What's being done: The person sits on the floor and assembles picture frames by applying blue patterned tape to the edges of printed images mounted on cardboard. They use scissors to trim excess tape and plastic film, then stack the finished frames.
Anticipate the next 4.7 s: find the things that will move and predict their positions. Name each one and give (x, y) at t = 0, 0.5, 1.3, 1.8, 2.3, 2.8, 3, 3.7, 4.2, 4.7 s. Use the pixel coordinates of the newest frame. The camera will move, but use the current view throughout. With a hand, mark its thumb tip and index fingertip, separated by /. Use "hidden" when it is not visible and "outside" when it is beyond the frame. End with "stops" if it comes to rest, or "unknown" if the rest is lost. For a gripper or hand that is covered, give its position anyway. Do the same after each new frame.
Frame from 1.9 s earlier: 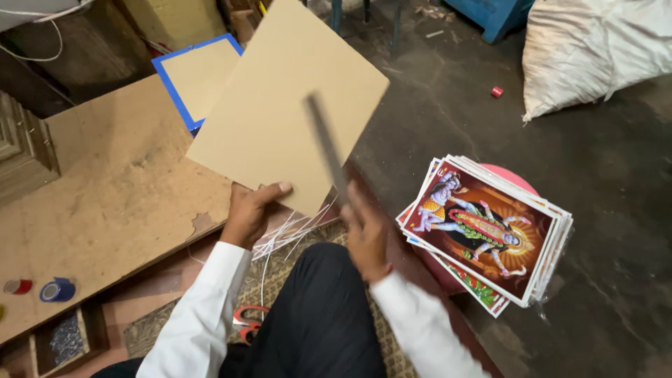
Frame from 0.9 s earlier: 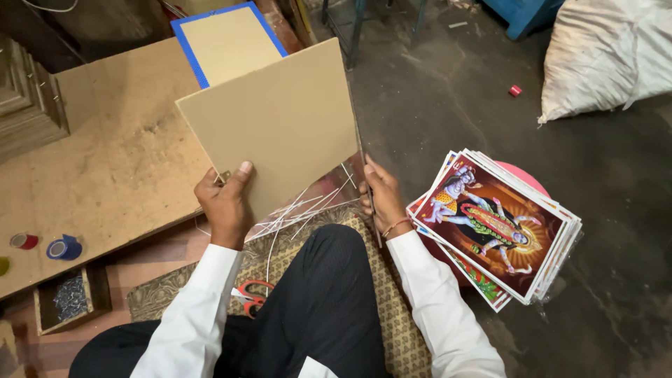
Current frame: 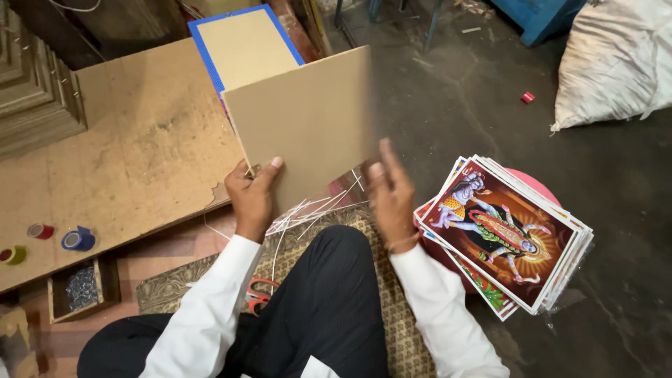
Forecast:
tan cardboard backing board: (301, 128) (320, 141) (306, 132) (295, 112) (272, 115) (159, 167) (90, 181) (205, 198) (156, 188) (175, 189)
flat metal file: (374, 121) (383, 81) (389, 147) (378, 174) (358, 202) (365, 189) (368, 172) hidden hidden hidden
left hand: (276, 162)/(273, 158) (291, 172)/(289, 166) (281, 166)/(278, 161) (267, 157)/(258, 150) (221, 164)/(219, 153) (109, 224)/(101, 211) (81, 226)/(76, 223) (146, 231)/(164, 220) (129, 234)/(156, 221) (167, 237)/(156, 233)
right hand: (375, 171)/(385, 147) (383, 115)/(391, 97) (390, 167)/(390, 154) (381, 181)/(381, 172) (367, 228)/(369, 213) (376, 216)/(381, 201) (375, 200)/(382, 182) (276, 183)/(271, 182) (219, 206)/(197, 199) (247, 214)/(243, 197)

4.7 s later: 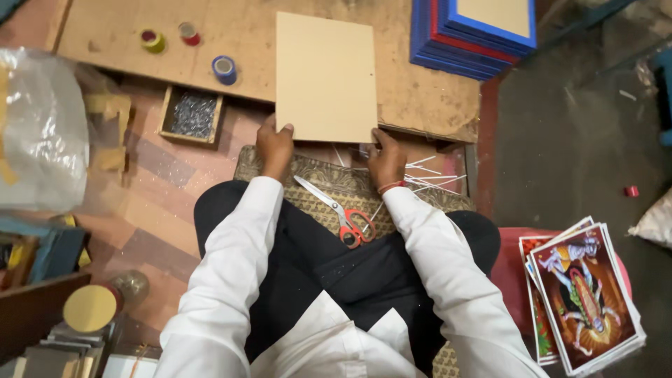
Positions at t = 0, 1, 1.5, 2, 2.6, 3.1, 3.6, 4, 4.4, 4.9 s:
goddess Kali print: (586, 297) (573, 296) (586, 301) (552, 199) (290, 78) (317, 83) (322, 76) (322, 75) (323, 78) (316, 79)
left hand: (292, 120)/(279, 108) (359, 236)/(361, 214) (348, 220)/(347, 203) (415, 163)/(431, 171) (300, 132)/(309, 129) (343, 159)/(333, 153) (283, 138)/(286, 109) (289, 142)/(286, 107) (281, 135)/(281, 109) (289, 142)/(272, 105)
right hand: (368, 144)/(375, 126) (518, 293)/(530, 288) (547, 305)/(554, 302) (488, 255)/(492, 255) (368, 167)/(379, 128) (365, 147)/(367, 124) (363, 146)/(368, 125) (361, 146)/(368, 126) (361, 146)/(367, 125) (354, 147)/(360, 129)

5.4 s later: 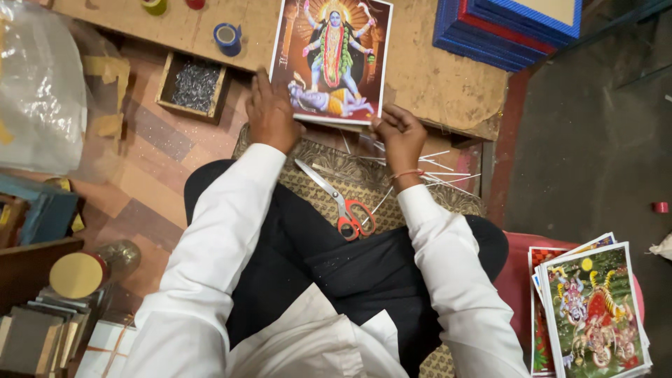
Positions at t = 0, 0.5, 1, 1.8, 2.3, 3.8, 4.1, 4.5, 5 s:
goddess Kali print: (330, 57) (323, 80) (323, 75) (333, 92) (333, 91) (341, 95) (341, 94) (340, 97) (343, 99)
orange-handled scissors: (340, 201) (341, 207) (351, 215) (370, 194) (370, 197) (375, 190) (375, 187) (378, 184) (380, 181)
left hand: (305, 127)/(284, 81) (339, 129)/(344, 130) (344, 128)/(347, 130) (360, 145)/(363, 140) (360, 147)/(361, 143) (362, 156)/(367, 152) (363, 159)/(368, 157) (363, 165)/(370, 164) (362, 169)/(368, 171)
right hand: (378, 119)/(385, 107) (350, 223)/(357, 213) (362, 215)/(348, 223) (375, 204)/(361, 200) (367, 206)/(360, 210) (369, 196)/(365, 201) (373, 192)/(366, 195) (377, 184)/(370, 194) (379, 180)/(368, 189)

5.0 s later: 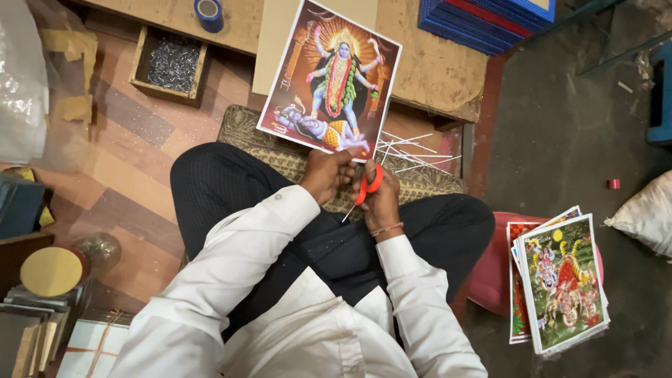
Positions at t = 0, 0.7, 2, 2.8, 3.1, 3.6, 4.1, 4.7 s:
goddess Kali print: (333, 80) (323, 86) (320, 97) (317, 99) (317, 101) (305, 68) (309, 44) (318, 37)
orange-handled scissors: (374, 162) (374, 156) (385, 136) (385, 117) (386, 115) (410, 153) (338, 194) (336, 195)
left hand: (354, 151)/(358, 154) (350, 157)/(352, 160) (347, 165)/(348, 170) (345, 164)/(349, 167) (343, 167)/(346, 172) (338, 131)/(340, 135) (294, 109)/(292, 83) (264, 90)/(271, 70)
right hand: (372, 162)/(361, 171) (371, 154)/(363, 165) (378, 131)/(372, 141) (378, 111)/(373, 125) (380, 107)/(374, 122) (399, 152)/(392, 163) (336, 223)/(342, 212) (354, 120)/(359, 99)

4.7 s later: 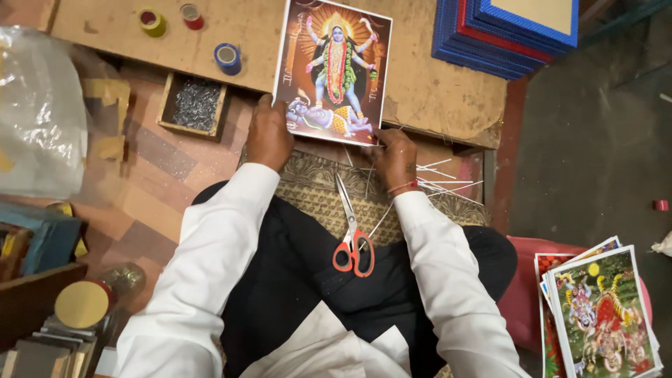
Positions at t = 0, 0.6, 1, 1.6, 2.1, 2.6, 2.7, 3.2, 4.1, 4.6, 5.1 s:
goddess Kali print: (333, 72) (333, 68) (333, 69) (331, 69) (331, 74) (366, 62) (379, 69) (387, 141) (350, 121) (343, 79) (341, 75)
left hand: (281, 125)/(287, 106) (281, 123)/(285, 119) (281, 123)/(284, 118) (288, 130)/(285, 118) (289, 99)/(285, 103) (327, 136)/(328, 118) (336, 152)/(339, 133) (283, 115)/(279, 94) (246, 69)/(240, 48) (311, 153)/(290, 115) (293, 138)/(295, 123)
right hand: (370, 150)/(374, 130) (369, 145)/(377, 128) (369, 145)/(377, 125) (368, 145)/(379, 121) (377, 134)/(375, 130) (392, 139)/(384, 125) (392, 151)/(387, 128) (406, 205)/(415, 161) (392, 198)/(394, 171) (348, 119)/(345, 109) (381, 154)/(402, 134)

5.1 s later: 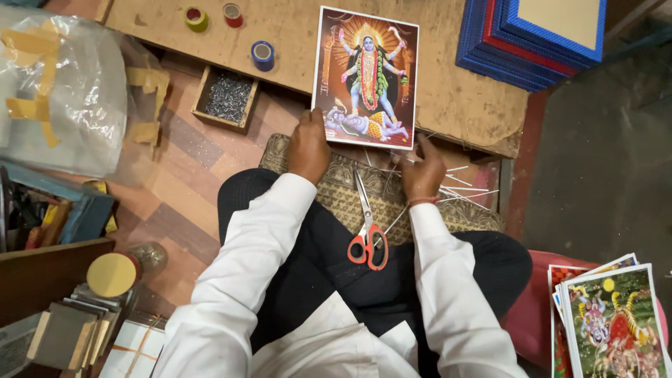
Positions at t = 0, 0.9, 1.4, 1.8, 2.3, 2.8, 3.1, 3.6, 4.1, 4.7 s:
clear plastic film sheet: hidden hidden hidden hidden hidden hidden (91, 99) (185, 201) (323, 219) (479, 177)
left hand: (316, 135)/(319, 120) (256, 133)/(242, 123) (156, 125)/(120, 112) (112, 117)/(85, 108) (100, 126)/(81, 118) (89, 123)/(74, 118) (129, 120)/(118, 113) (137, 151)/(139, 130) (315, 110)/(320, 95) (385, 255)/(395, 244)
right hand: (399, 156)/(421, 137) (399, 181)/(409, 160) (403, 191)/(412, 178) (400, 192)/(408, 179) (395, 194)/(401, 178) (393, 193)/(400, 178) (389, 192)/(395, 178) (377, 194)/(398, 154) (407, 191)/(400, 169) (471, 205)/(499, 165)

